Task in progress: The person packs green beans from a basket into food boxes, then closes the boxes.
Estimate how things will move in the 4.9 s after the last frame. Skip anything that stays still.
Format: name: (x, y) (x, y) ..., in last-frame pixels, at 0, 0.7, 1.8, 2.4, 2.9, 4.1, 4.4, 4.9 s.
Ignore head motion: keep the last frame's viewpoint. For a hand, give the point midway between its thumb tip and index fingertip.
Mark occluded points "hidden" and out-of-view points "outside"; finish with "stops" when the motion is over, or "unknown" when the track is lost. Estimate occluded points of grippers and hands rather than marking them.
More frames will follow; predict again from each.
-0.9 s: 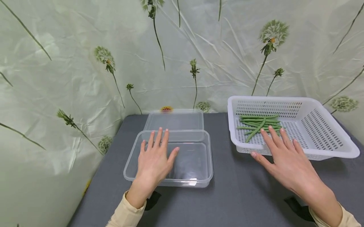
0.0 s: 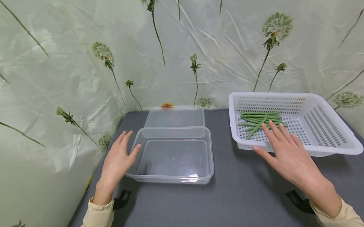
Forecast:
right hand: (260, 136) (260, 133) (271, 124) (268, 118) (260, 115) (255, 129) (257, 128) (261, 123)

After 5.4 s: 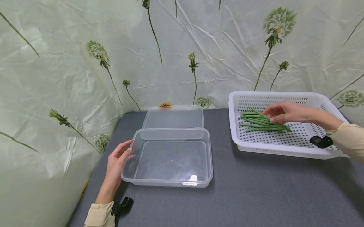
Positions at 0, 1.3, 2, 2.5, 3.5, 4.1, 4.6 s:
green bean: (270, 120) (283, 109) (265, 116) (249, 119) (201, 138) (183, 152) (182, 164)
right hand: (267, 118) (280, 105) (264, 112) (248, 117) (196, 136) (178, 152) (179, 153)

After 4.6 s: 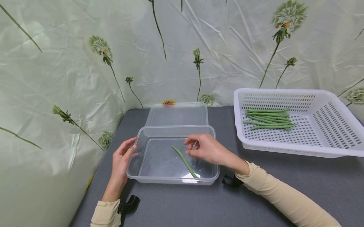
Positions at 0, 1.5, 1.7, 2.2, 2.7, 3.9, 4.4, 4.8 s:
right hand: (184, 151) (240, 123) (248, 117) (262, 107) (262, 110) (262, 117) (263, 117) (265, 114)

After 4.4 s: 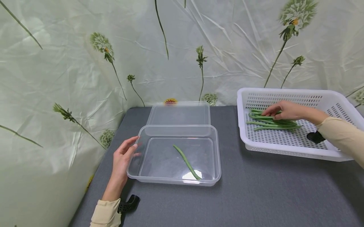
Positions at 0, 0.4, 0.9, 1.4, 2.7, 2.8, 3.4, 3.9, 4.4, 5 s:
green bean: (274, 119) (275, 117) (278, 112) (283, 115) (280, 116) (278, 116) (256, 126) (231, 132) (209, 140) (191, 155)
right hand: (267, 117) (270, 115) (275, 109) (280, 110) (278, 110) (276, 111) (254, 120) (229, 127) (205, 134) (183, 150)

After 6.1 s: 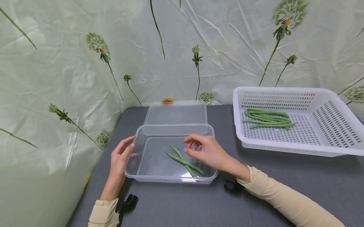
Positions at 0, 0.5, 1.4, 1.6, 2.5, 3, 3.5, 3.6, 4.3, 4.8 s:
right hand: (182, 149) (194, 146) (240, 121) (250, 119) (260, 105) (262, 106) (262, 112) (261, 113) (264, 113) (261, 108)

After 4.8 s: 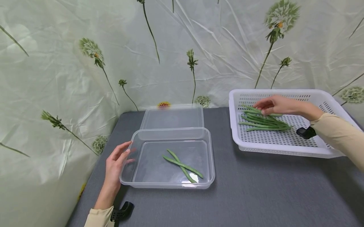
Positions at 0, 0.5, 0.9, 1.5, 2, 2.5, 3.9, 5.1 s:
green bean: (262, 112) (263, 110) (265, 109) (264, 110) (257, 112) (238, 120) (184, 144) (187, 159)
right hand: (257, 110) (259, 105) (261, 105) (260, 105) (252, 107) (235, 116) (179, 144) (180, 151)

